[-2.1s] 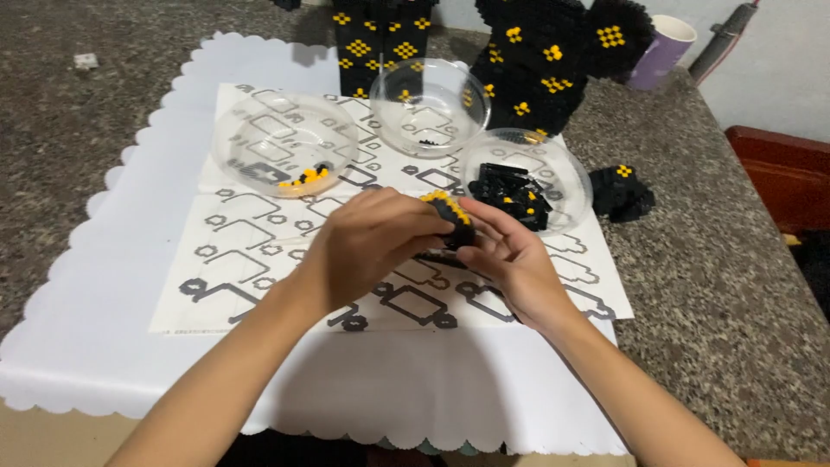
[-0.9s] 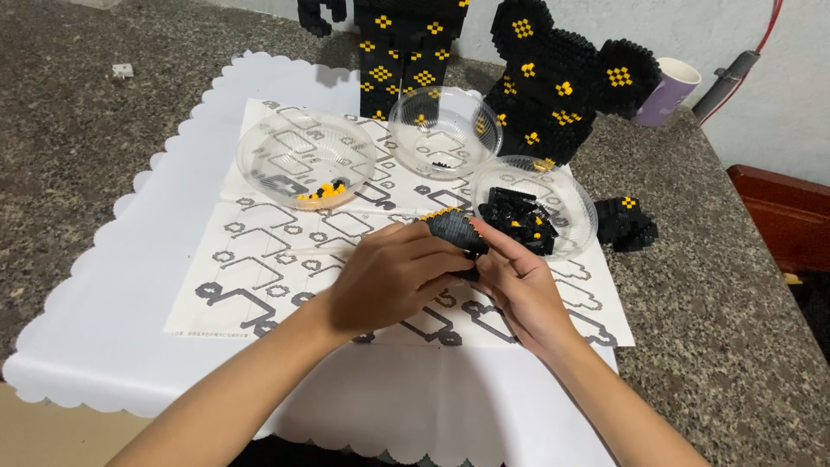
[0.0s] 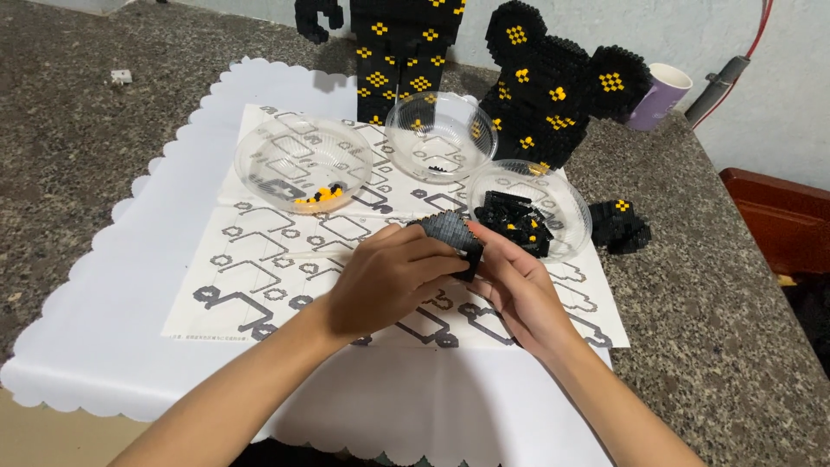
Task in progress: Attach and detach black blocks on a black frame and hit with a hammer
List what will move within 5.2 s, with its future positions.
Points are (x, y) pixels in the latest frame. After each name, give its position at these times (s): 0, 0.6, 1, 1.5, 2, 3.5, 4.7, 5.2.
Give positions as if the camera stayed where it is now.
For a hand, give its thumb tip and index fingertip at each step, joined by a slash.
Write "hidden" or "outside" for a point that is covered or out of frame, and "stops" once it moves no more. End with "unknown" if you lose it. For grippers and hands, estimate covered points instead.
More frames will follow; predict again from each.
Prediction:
black and yellow block frame: (453, 239) (452, 238) (453, 239) (479, 226) (446, 233) (437, 272) (440, 268) (450, 292)
left hand: (454, 273)/(461, 266) (464, 280)/(464, 268) (426, 220)/(431, 218) (382, 246)/(387, 250) (426, 228)/(432, 223) (437, 244)/(448, 230) (417, 296)/(433, 235) (432, 315)/(449, 258)
right hand: (484, 253)/(470, 225) (484, 259)/(474, 228) (491, 249)/(468, 221) (519, 251)/(484, 217) (444, 285)/(455, 224) (459, 265)/(451, 223) (459, 264)/(473, 220) (455, 273)/(452, 267)

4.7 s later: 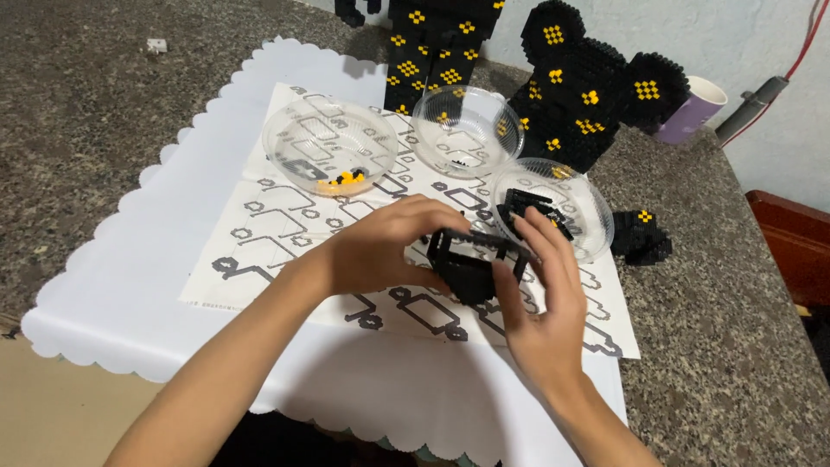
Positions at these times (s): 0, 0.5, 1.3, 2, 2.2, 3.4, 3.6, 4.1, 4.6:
black and yellow block frame: (475, 266) (482, 291) (477, 287) (450, 276) (444, 291) (458, 299) (452, 277) (466, 284) (464, 281)
tiny black block: hidden hidden hidden hidden hidden hidden hidden (374, 209) (386, 232)
left hand: (447, 292)/(470, 232) (461, 313)/(483, 257) (448, 313)/(456, 261) (456, 277)/(471, 238) (468, 268)/(474, 258) (478, 271)/(481, 269) (461, 218)/(466, 212) (367, 217)/(374, 204) (380, 234)/(384, 225)
right hand: (494, 264)/(514, 221) (491, 273)/(489, 266) (483, 274)/(486, 245) (454, 310)/(469, 251) (450, 318)/(463, 260) (486, 266)/(467, 268) (507, 264)/(482, 258) (505, 266)/(492, 274) (506, 261)/(478, 266)

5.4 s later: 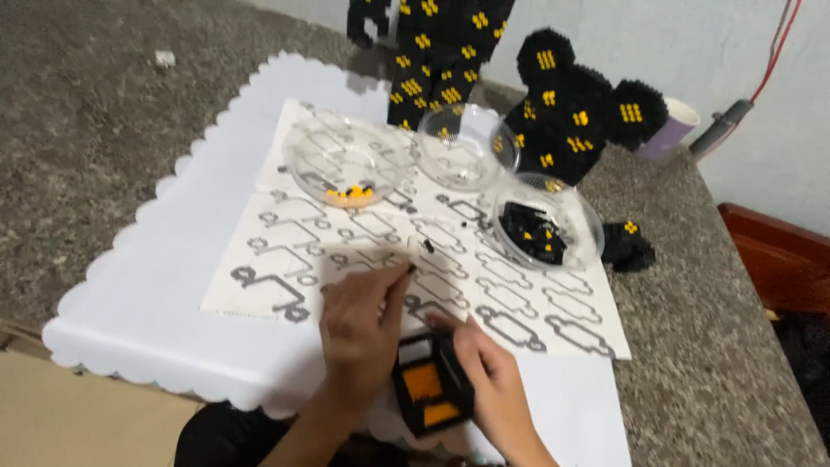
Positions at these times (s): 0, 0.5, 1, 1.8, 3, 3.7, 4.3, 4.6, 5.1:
black and yellow block frame: (432, 383) (437, 398) (470, 320) (479, 291) (487, 285) stops
small white hammer: (380, 249) (380, 249) (380, 249) (380, 249) (380, 249) (344, 240) (324, 224) (343, 262) (328, 236)
long black block strip: hidden hidden hidden hidden (391, 294) (366, 256) stops
left hand: (405, 279)/(404, 268) (408, 297)/(415, 282) (433, 336)/(413, 279) (453, 332)/(483, 254) (345, 265)/(357, 247) (320, 263)/(320, 270) (300, 251)/(309, 235) (306, 286)/(319, 282) (297, 254)/(303, 247)
right hand: (458, 335)/(429, 343) (442, 361)/(420, 339) (477, 293)/(473, 266) (485, 327)/(483, 308) (425, 355)/(419, 322) (384, 263)/(390, 244) (383, 265)/(388, 248) stops

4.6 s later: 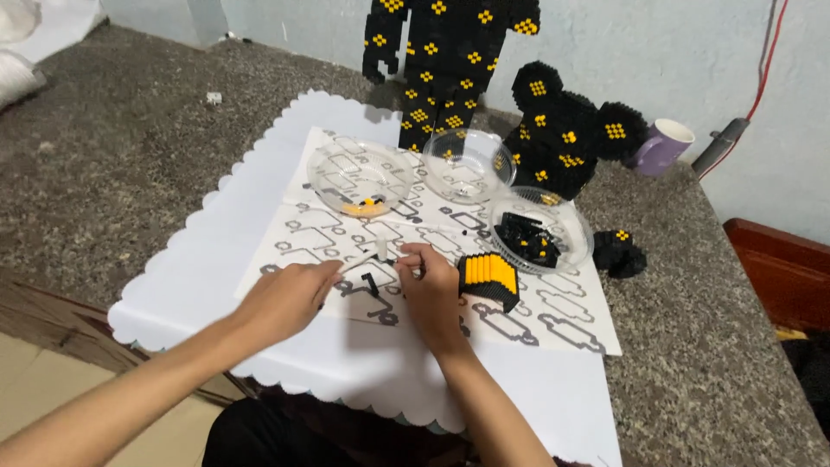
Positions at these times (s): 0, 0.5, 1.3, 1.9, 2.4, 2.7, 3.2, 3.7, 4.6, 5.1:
small white hammer: (362, 258) (350, 236) (348, 256) (330, 263) (334, 237) (330, 255) (341, 238) (352, 238) (353, 264) (344, 238)
left hand: (331, 279)/(341, 279) (324, 251)/(329, 248) (317, 293)/(321, 272) (291, 287)/(284, 295) (303, 236)/(301, 258) (309, 284)/(289, 310) (309, 257)/(296, 276) (324, 272)/(317, 287) (327, 285)/(305, 316) (340, 266)/(325, 245)

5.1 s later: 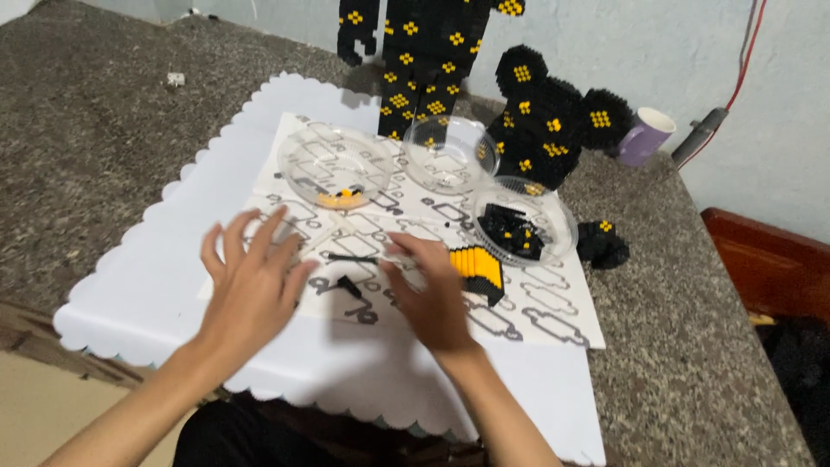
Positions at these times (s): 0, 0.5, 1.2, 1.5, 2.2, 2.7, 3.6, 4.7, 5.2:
black and yellow block frame: (477, 272) (470, 266) (435, 239) (438, 243) (472, 231) (471, 227) (480, 231) (482, 235) (485, 238)
left hand: (313, 264)/(297, 243) (456, 306)/(476, 242) (456, 237)/(445, 178) (461, 244)/(452, 187) (453, 259)/(461, 193) (453, 243)/(454, 197) (458, 252)/(459, 210) (490, 255)/(491, 229) (474, 233)/(474, 219)
right hand: (384, 262)/(387, 237) (470, 295)/(481, 233) (440, 274)/(454, 220) (439, 278)/(451, 230) (469, 258)/(478, 223) (476, 255)/(485, 216) (487, 267)/(520, 196) (465, 261)/(502, 209) (461, 257)/(504, 211)

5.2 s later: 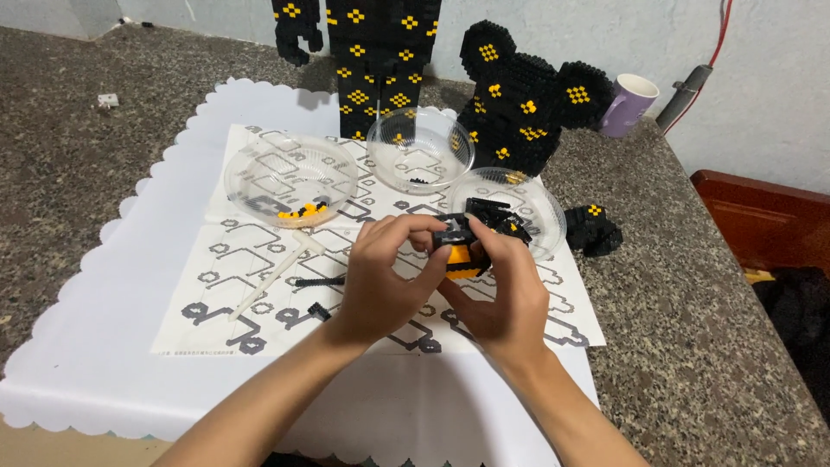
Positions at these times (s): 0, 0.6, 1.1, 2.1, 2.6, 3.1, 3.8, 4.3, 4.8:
black and yellow block frame: (460, 248) (453, 242) (449, 232) (457, 229) (439, 239) (432, 249) (444, 248) (438, 250) (426, 258)
left hand: (447, 245)/(445, 230) (433, 244)/(433, 236) (443, 272)/(452, 227) (426, 248)/(424, 191) (449, 259)/(447, 221) (416, 232)/(428, 218) (434, 268)/(441, 208) (431, 258)/(435, 222) (432, 241)/(436, 229)
right hand: (437, 270)/(476, 218) (435, 270)/(459, 230) (438, 274)/(482, 225) (473, 252)/(493, 197) (433, 276)/(474, 213) (452, 273)/(468, 225) (468, 263)/(480, 219) (457, 267)/(464, 223) (448, 271)/(451, 233)

